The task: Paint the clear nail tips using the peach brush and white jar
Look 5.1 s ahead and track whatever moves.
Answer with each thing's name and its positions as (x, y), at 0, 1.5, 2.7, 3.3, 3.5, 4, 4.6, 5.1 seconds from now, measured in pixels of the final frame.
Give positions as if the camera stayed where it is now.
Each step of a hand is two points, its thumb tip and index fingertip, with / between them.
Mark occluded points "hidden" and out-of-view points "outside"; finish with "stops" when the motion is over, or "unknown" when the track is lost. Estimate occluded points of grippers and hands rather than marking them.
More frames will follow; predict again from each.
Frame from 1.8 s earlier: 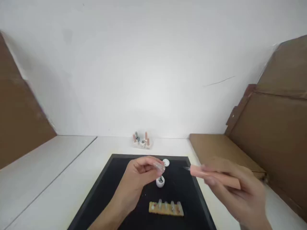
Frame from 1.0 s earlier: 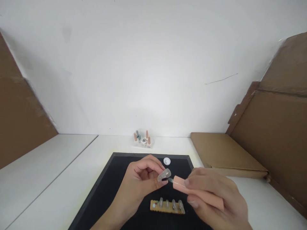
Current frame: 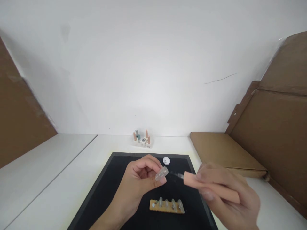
peach-handled nail brush: (207, 186) (200, 184) (201, 187) (200, 187) (203, 179) (205, 168) (250, 193) (261, 195)
clear nail tip on metal stand: (162, 174) (169, 178) (173, 183) (172, 181) (171, 186) (165, 184) (152, 185) (152, 196)
left hand: (169, 178)/(162, 177) (166, 174)/(172, 180) (162, 173)/(173, 184) (161, 174)/(172, 184) (159, 178)/(170, 189) (162, 178)/(168, 186) (160, 191)/(158, 198) (157, 201)/(158, 203)
right hand: (201, 186)/(196, 185) (194, 184)/(190, 187) (193, 186)/(192, 189) (191, 184)/(190, 187) (195, 175)/(196, 178) (199, 164)/(198, 170) (235, 186)/(238, 190) (243, 187)/(247, 191)

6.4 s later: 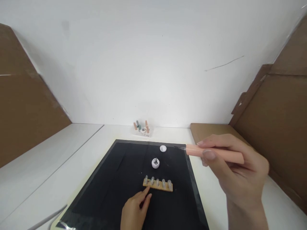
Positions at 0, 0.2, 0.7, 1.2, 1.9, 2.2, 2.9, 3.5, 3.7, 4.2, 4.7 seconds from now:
peach-handled nail brush: (211, 153) (210, 153) (198, 149) (189, 146) (162, 148) (159, 156) (158, 159) (159, 156) (159, 153) (172, 138) (175, 137)
clear nail tip on metal stand: (153, 180) (153, 180) (153, 180) (153, 184) (150, 187) (150, 187) (150, 185) (150, 186) (148, 185) (148, 144) (158, 141)
left hand: (149, 192)/(151, 186) (147, 193)/(149, 183) (150, 189)/(151, 180) (149, 189)/(152, 184) (150, 189)/(155, 186) (149, 186)/(153, 184) (150, 187)/(153, 182) (150, 187)/(153, 184) (148, 186)/(151, 183) (150, 147)/(151, 147) (159, 146)/(159, 146)
right hand: (198, 148)/(200, 150) (198, 148)/(199, 151) (189, 145)/(190, 150) (181, 142)/(183, 149) (159, 151)/(159, 154) (154, 160)/(154, 157) (152, 163)/(151, 160) (153, 161)/(153, 158) (154, 156)/(154, 156) (169, 136)/(164, 138) (172, 137)/(165, 139)

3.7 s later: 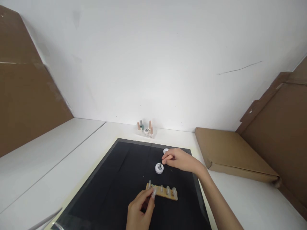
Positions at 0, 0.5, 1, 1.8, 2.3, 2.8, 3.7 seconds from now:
peach-handled nail brush: (167, 158) (191, 147) (201, 147) (198, 154) (194, 155) (197, 156) (204, 149)
clear nail tip on metal stand: (154, 193) (160, 150) (174, 148) (170, 149) (169, 149) (169, 150) (170, 151)
left hand: (154, 195)/(157, 191) (162, 153)/(163, 153) (175, 154)/(175, 153) (169, 152)/(168, 154) (166, 151)/(168, 157) (164, 149)/(169, 157) (165, 150)/(172, 152)
right hand: (161, 161)/(161, 161) (189, 143)/(180, 145) (196, 146)/(189, 149) (191, 153)/(182, 153) (185, 156)/(176, 151) (188, 154)/(180, 154) (198, 140)/(189, 150)

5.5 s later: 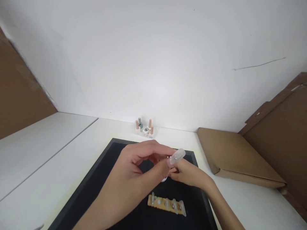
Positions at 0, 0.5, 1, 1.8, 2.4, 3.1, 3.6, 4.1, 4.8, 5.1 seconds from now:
peach-handled nail brush: (173, 170) (171, 170) (171, 170) (171, 170) (171, 170) (174, 168) (218, 153) (237, 170) (240, 174) (245, 182)
clear nail tip on metal stand: (177, 156) (177, 156) (177, 156) (178, 156) (178, 155) (177, 154) (178, 155) (187, 164) (192, 170) (195, 172)
left hand: (174, 156)/(182, 165) (176, 158)/(181, 164) (177, 158)/(183, 166) (176, 157)/(185, 162) (177, 157)/(186, 161) (175, 156)/(183, 161) (181, 158)/(180, 161) (189, 167)/(187, 170) (189, 168)/(196, 178) (187, 170)/(195, 177)
right hand: (173, 175)/(170, 177) (172, 175)/(169, 177) (170, 174)/(171, 179) (163, 173)/(169, 177) (163, 175)/(167, 177) (171, 170)/(174, 178) (216, 150)/(204, 148) (231, 167)/(227, 166) (232, 171)/(232, 174) (241, 181)/(236, 178)

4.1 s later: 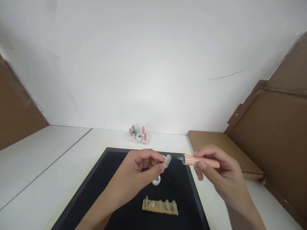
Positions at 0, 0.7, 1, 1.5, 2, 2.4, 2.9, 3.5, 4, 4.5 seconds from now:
peach-handled nail brush: (198, 161) (199, 163) (200, 168) (201, 170) (199, 170) (199, 152) (193, 160) (191, 162) stops
clear nail tip on metal stand: (167, 161) (169, 165) (171, 166) (172, 170) (172, 171) (171, 164) (171, 168) (174, 170) (174, 169) (175, 174)
left hand: (167, 163)/(167, 166) (167, 164)/(171, 170) (166, 166)/(171, 170) (165, 167)/(170, 172) (164, 169)/(170, 172) (169, 164)/(168, 165) (170, 167)/(169, 166) (171, 167)/(171, 168) (171, 167)/(171, 167) (173, 170)/(173, 172)
right hand: (195, 159)/(193, 159) (195, 162)/(195, 164) (198, 167)/(195, 166) (197, 170)/(197, 170) (196, 168)/(194, 169) (196, 149)/(191, 150) (186, 158)/(187, 168) (183, 159)/(186, 171) (183, 159)/(188, 173) (182, 159)/(187, 174)

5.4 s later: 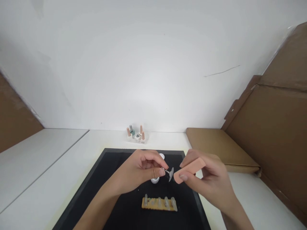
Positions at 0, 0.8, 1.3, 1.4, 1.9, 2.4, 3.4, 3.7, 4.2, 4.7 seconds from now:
peach-handled nail brush: (189, 171) (189, 168) (193, 169) (189, 170) (196, 167) (191, 173) (189, 173) (195, 169) (196, 176) (195, 156)
clear nail tip on metal stand: (171, 174) (172, 176) (171, 178) (171, 179) (170, 184) (172, 184) (172, 187) (173, 186) (174, 183) (166, 181)
left hand: (168, 172)/(168, 172) (168, 173)/(170, 174) (168, 176)/(170, 176) (168, 175)/(171, 177) (167, 181)/(170, 182) (169, 182)/(171, 184) (170, 184)/(171, 184) (168, 183)/(170, 185) (169, 183)/(169, 182) (167, 177)/(169, 178)
right hand: (177, 168)/(185, 180) (178, 169)/(183, 179) (180, 168)/(186, 178) (179, 170)/(186, 180) (183, 164)/(190, 178) (179, 171)/(188, 183) (178, 169)/(188, 184) (183, 165)/(191, 183) (180, 170)/(194, 188) (189, 153)/(189, 165)

